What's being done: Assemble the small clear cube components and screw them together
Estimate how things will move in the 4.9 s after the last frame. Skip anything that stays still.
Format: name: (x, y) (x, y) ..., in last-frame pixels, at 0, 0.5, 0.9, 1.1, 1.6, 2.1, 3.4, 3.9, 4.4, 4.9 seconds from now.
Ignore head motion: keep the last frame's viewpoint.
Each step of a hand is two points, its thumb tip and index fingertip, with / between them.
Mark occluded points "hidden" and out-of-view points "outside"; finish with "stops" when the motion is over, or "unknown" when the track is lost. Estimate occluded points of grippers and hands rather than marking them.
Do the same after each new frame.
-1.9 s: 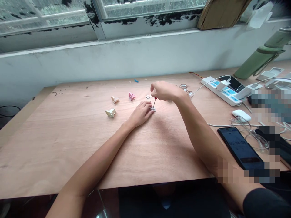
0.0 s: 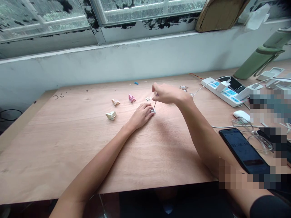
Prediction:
right hand: (155, 98)/(154, 94) (155, 97)/(156, 96) (149, 94)/(157, 100) (154, 96)/(156, 98) (155, 99)/(158, 101) (156, 99)/(158, 97) (154, 100)/(155, 96) (157, 103)/(155, 96) (159, 105)/(160, 102) (158, 105)/(159, 103)

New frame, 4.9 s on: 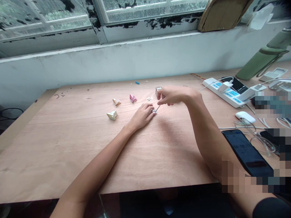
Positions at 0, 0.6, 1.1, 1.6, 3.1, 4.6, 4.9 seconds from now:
right hand: (160, 105)/(160, 103) (159, 105)/(159, 103) (158, 104)/(160, 103) (160, 105)/(161, 105) (161, 103)/(163, 103) (154, 97)/(155, 99) (157, 99)/(155, 95)

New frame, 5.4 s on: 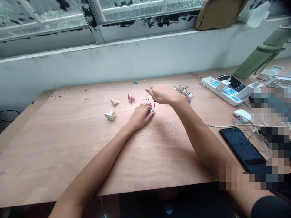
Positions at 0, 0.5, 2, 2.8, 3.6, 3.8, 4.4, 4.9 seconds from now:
right hand: (148, 91)/(154, 98) (154, 99)/(157, 99) (153, 97)/(156, 102) (150, 98)/(154, 99) (154, 98)/(156, 101) (153, 99)/(156, 100) (152, 99)/(157, 102) (154, 101)/(156, 99)

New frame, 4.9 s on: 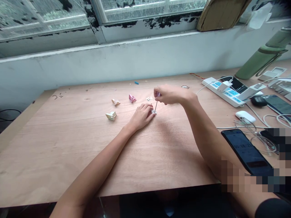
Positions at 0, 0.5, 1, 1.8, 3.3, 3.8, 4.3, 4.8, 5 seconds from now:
red-handled screwdriver: (157, 101) (157, 101) (158, 101) (158, 101) (158, 101) (156, 100) (155, 99) (157, 96) (158, 94)
right hand: (155, 101)/(157, 100) (156, 102)/(156, 102) (158, 104)/(159, 102) (159, 102)/(160, 101) (156, 98)/(158, 97) (154, 97)/(156, 97) (154, 97)/(154, 96) (155, 93)/(159, 95) (156, 85)/(156, 87)

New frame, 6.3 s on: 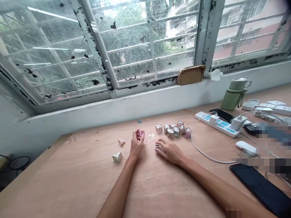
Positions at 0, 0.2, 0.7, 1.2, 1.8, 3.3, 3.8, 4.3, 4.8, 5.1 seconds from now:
small white and metal plate: (157, 147) (160, 145) (162, 141) (163, 142) (161, 140) (155, 136) (153, 135) (153, 135) (159, 138) hidden
pink plastic insert: (141, 133) (146, 142) (157, 140) (157, 141) (158, 140) (153, 137) (152, 136) (151, 137) (158, 138) (161, 139)
clear cube shell: (159, 128) (159, 128) (159, 128) (159, 128) (159, 128) (159, 128) (159, 129) (162, 141) (165, 138) (164, 139)
left hand: (143, 136)/(141, 132) (147, 137)/(145, 137) (160, 140)/(160, 140) (165, 141)/(162, 139) (165, 140)/(162, 140) (154, 134)/(155, 134) (152, 134)/(153, 133) (150, 134)/(152, 135) (156, 136)/(161, 137) (160, 139)/(163, 139)
right hand: (157, 150)/(155, 146) (159, 147)/(157, 143) (161, 145)/(159, 137) (161, 144)/(159, 138) (161, 144)/(159, 139) (161, 143)/(160, 136) (160, 137)/(159, 126) (161, 145)/(160, 137) (165, 142)/(168, 135) (165, 143)/(166, 136)

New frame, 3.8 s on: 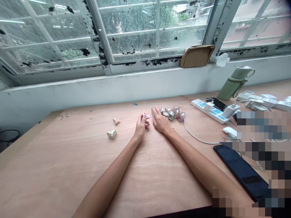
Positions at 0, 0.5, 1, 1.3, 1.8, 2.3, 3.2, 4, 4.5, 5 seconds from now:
small white and metal plate: (148, 116) (147, 116) (153, 119) hidden hidden hidden hidden hidden hidden hidden
pink plastic insert: (146, 117) (145, 117) (152, 119) (155, 120) (155, 122) (157, 121) (165, 117) stops
clear cube shell: (154, 111) (155, 122) (160, 119) (158, 120) (156, 122) (158, 121) (165, 116) stops
peach plastic insert: (116, 122) (116, 122) (116, 122) (116, 122) (116, 122) (116, 122) hidden (131, 119) (137, 124) (137, 133)
left hand: (146, 114)/(147, 115) (144, 114)/(147, 116) (150, 116)/(154, 119) (154, 120)/(157, 121) (155, 124)/(157, 121) (155, 122)/(153, 117) (123, 119)/(117, 115) (133, 120)/(130, 113) (139, 124)/(137, 120) (140, 132)/(141, 129)
right hand: (154, 119)/(153, 109) (154, 125)/(153, 118) (159, 123)/(162, 117) (158, 124)/(161, 117) (157, 126)/(159, 119) (158, 124)/(162, 118) (152, 130)/(153, 131) (140, 129)/(142, 121) (143, 129)/(139, 123) (144, 137)/(138, 130)

